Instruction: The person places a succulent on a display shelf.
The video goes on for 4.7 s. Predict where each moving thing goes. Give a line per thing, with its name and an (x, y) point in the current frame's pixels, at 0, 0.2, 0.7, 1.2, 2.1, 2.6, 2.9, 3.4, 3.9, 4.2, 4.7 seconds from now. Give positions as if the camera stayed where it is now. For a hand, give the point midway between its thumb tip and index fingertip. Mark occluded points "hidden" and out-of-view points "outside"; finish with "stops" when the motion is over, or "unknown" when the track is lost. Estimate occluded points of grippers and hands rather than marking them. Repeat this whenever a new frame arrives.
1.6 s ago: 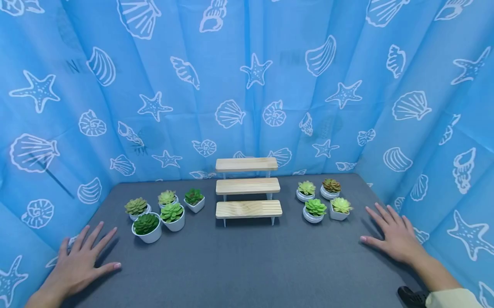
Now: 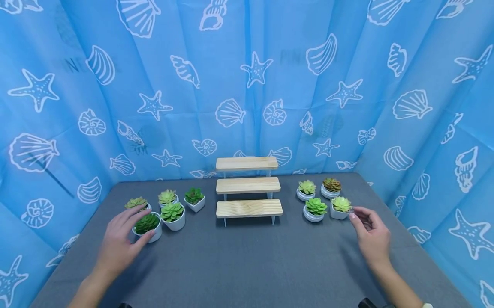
bright green succulent in round white pot: (314, 210) (314, 210) (314, 210) (314, 210) (307, 210) (302, 199) (296, 189) (290, 166) (276, 153) (271, 152) (268, 152)
left hand: (157, 221) (163, 218) (183, 212) (202, 208) (224, 205) stops
right hand: (358, 212) (351, 212) (331, 213) (325, 210) (313, 210) (307, 199) (301, 189) (294, 165) (281, 153) (275, 152) (272, 151)

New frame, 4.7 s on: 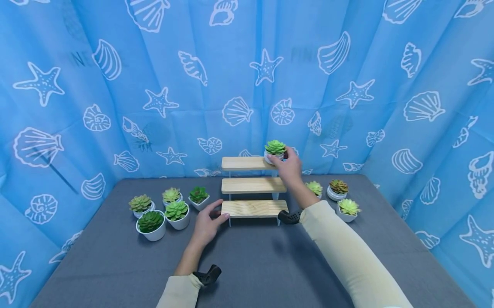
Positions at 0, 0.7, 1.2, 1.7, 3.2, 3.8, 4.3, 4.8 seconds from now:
right hand: (279, 151) (282, 156) (291, 174) (300, 189) (350, 202) (355, 206) (355, 207) (354, 210)

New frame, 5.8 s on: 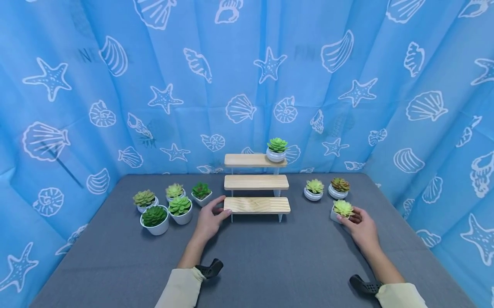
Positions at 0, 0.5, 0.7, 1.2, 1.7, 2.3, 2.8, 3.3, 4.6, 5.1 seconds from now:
pale green succulent in square white pot: (341, 211) (331, 213) (325, 212) (311, 203) (298, 186) (291, 178) (282, 176) (278, 174) stops
right hand: (350, 212) (339, 213) (334, 212) (319, 202) (306, 186) (299, 178) (291, 175) (287, 173) (294, 179) (309, 183)

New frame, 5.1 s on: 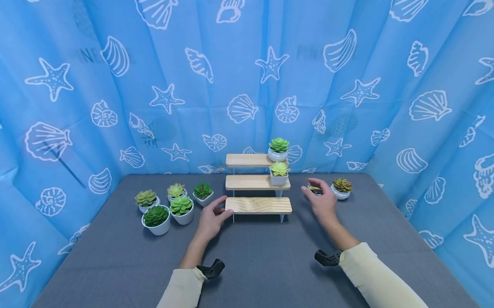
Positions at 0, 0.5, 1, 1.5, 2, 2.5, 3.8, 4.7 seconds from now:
pale green succulent in round white pot: (315, 189) (315, 189) (315, 190) (316, 190) (315, 191) (314, 198) (296, 200) (281, 198)
right hand: (311, 183) (322, 183) (325, 185) (323, 189) (323, 191) (321, 198) (302, 200) (288, 198)

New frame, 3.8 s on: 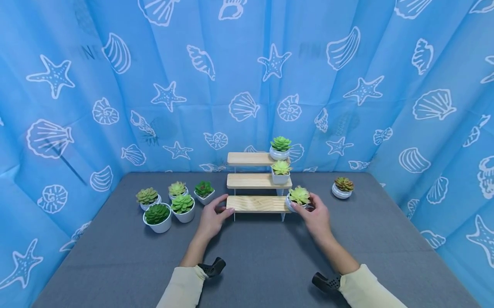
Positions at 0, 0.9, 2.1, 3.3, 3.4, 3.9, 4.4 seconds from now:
pale green succulent in round white pot: (298, 199) (282, 197) stops
right hand: (303, 199) (290, 197) (318, 202) (351, 186) (352, 186) (351, 189) (351, 191)

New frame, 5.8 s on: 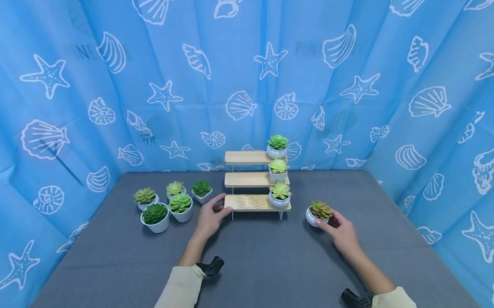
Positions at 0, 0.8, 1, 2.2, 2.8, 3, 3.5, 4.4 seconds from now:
reddish-brown succulent in round white pot: (319, 214) (277, 224) (266, 219) (251, 196) (250, 197) (250, 197) (250, 197) (258, 195)
right hand: (325, 213) (281, 225) (272, 219) (256, 196) (258, 218) (250, 222) (232, 213) (247, 213)

